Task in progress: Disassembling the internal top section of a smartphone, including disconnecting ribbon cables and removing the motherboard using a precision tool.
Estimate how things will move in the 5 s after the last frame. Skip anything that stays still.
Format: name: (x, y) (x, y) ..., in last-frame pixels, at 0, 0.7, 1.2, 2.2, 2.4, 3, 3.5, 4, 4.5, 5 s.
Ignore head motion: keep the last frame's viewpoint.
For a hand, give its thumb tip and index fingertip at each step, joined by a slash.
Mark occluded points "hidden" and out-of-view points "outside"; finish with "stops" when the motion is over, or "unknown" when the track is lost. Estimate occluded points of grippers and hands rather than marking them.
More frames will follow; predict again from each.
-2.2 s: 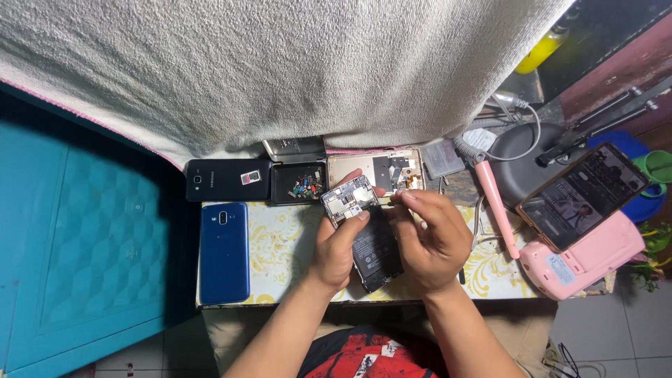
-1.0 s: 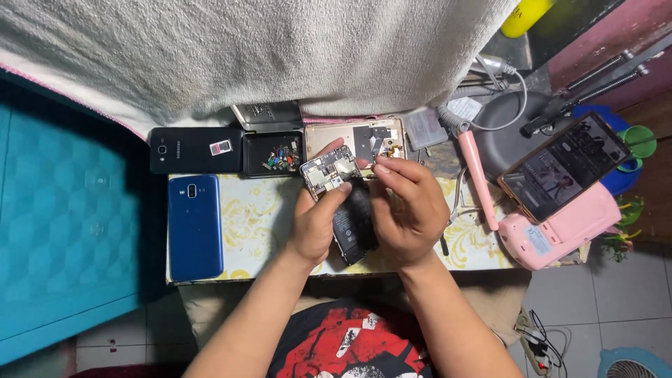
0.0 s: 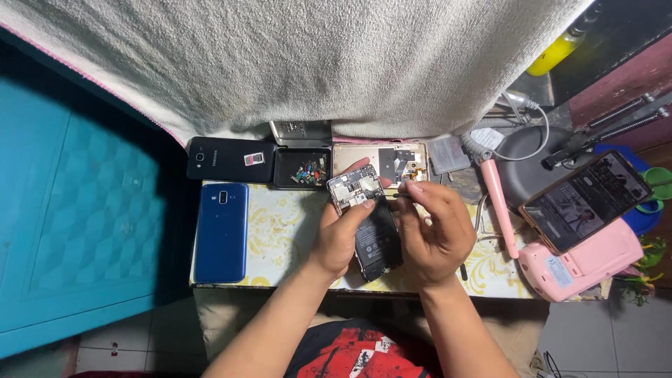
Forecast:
opened smartphone with exposed battery: (368, 222) (366, 221) (366, 220) (367, 221) (367, 221) (366, 220) (366, 220) (365, 220) (364, 219) (347, 245)
small precision screwdriver: (397, 192) (399, 190) (398, 188) (400, 188) (400, 190) (399, 192) (399, 190) (399, 187) (399, 186) (406, 168)
left hand: (376, 203)/(369, 161) (373, 203)/(369, 162) (374, 202)/(368, 160) (374, 202)/(368, 161) (374, 202)/(368, 162) (374, 200)/(368, 159) (374, 202)/(369, 160) (374, 201)/(369, 160) (370, 199)/(369, 156) (349, 221)/(343, 186)
right hand: (404, 195)/(414, 186) (410, 192)/(419, 180) (406, 192)/(416, 182) (410, 191)/(421, 180) (412, 192)/(422, 181) (407, 196)/(415, 182) (410, 192)/(422, 182) (408, 191)/(418, 181) (411, 191)/(424, 182) (411, 173)/(420, 173)

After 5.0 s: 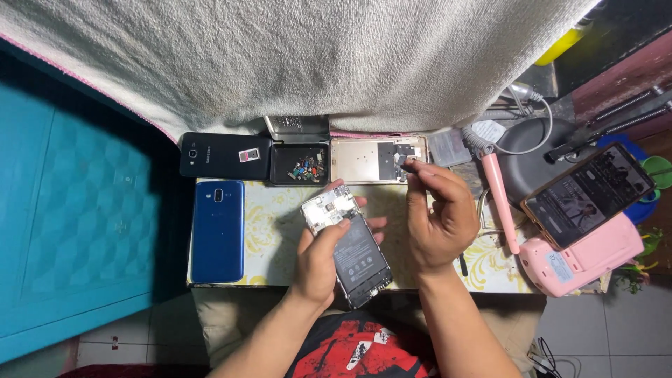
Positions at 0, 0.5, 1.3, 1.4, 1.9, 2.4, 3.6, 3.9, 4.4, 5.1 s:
opened smartphone with exposed battery: (346, 246) (341, 244) (340, 244) (338, 245) (339, 249) (354, 241) (354, 239) (354, 240) (353, 240) (356, 235)
small precision screwdriver: (407, 168) (407, 171) (381, 179) (385, 178) (407, 175) (432, 171) stops
thin metal tweezers: hidden hidden hidden hidden (427, 210) (437, 211) (424, 200) (407, 200) (401, 202) (390, 191)
left hand: (349, 222)/(341, 185) (341, 223)/(342, 182) (336, 222)/(340, 181) (336, 222)/(340, 181) (332, 222)/(344, 180) (330, 205)/(370, 174) (321, 202)/(370, 176) (322, 200)/(369, 176) (325, 203)/(373, 176) (327, 196)/(368, 167)
right hand: (413, 173)/(422, 173) (413, 174)/(420, 172) (386, 190)/(377, 172) (380, 179)/(374, 169) (435, 163)/(415, 157) (444, 206)/(448, 174) (425, 207)/(457, 184) (410, 210)/(428, 190) (401, 209)/(417, 191) (400, 196)/(397, 183)

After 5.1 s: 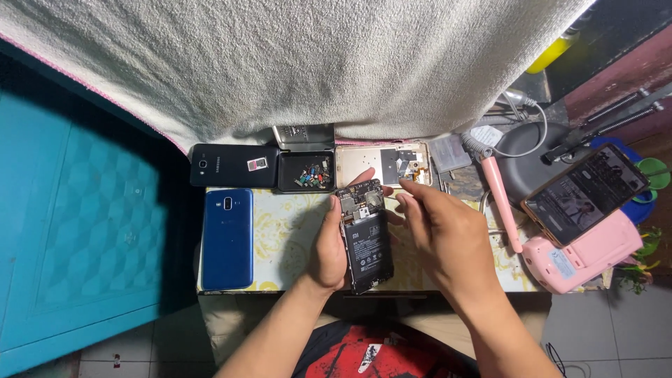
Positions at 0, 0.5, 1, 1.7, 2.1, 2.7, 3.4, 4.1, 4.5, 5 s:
right hand: (407, 196)/(403, 184) (400, 196)/(403, 202) (402, 211)/(410, 210) (396, 213)/(411, 196) (406, 189)/(405, 180) (389, 200)/(389, 217) (390, 208)/(399, 203) (400, 199)/(396, 188) (409, 200)/(404, 193) (412, 196)/(402, 191)

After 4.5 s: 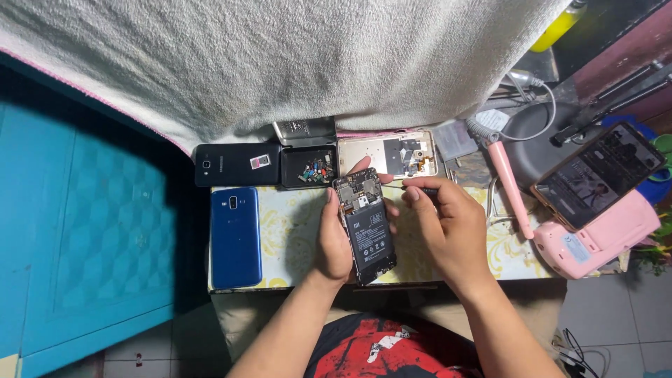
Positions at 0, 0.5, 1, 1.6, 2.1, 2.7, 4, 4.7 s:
thin metal tweezers: (410, 189) (409, 185) (401, 183) (401, 178) (395, 183) (402, 181) stops
right hand: (414, 190)/(407, 183) (416, 185)/(406, 181) (410, 180)/(407, 180) (413, 183)/(419, 192) (407, 188)/(397, 176) (412, 181)/(419, 162) (416, 186)/(427, 169) (419, 188)/(425, 170)

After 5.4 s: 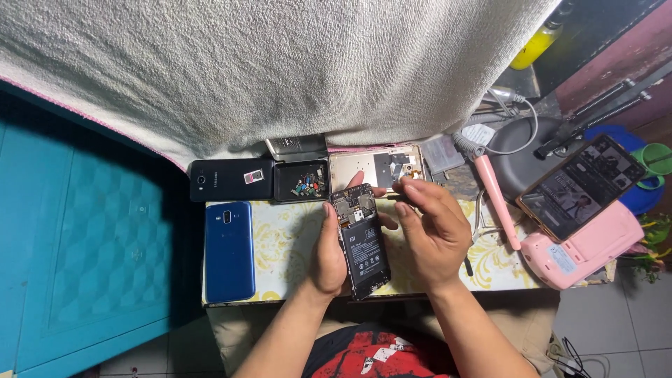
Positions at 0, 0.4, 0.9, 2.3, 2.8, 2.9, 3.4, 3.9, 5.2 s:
right hand: (399, 205)/(407, 189) (413, 200)/(414, 186) (409, 197)/(411, 186) (410, 206)/(419, 192) (413, 205)/(421, 190) (417, 205)/(422, 189) (414, 205)/(422, 189) (414, 205)/(423, 193) (406, 200)/(417, 186)

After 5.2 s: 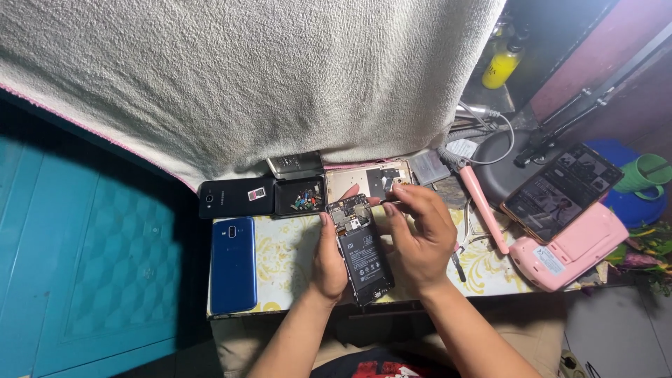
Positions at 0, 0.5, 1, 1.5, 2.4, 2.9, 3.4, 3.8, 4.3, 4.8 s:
right hand: (390, 204)/(399, 190) (377, 196)/(389, 179) (379, 197)/(394, 182) (387, 196)/(402, 184) (385, 197)/(396, 188) (385, 193)/(393, 185) (387, 197)/(391, 185) (380, 193)/(380, 189) (388, 188)/(400, 212) (385, 204)/(387, 204)

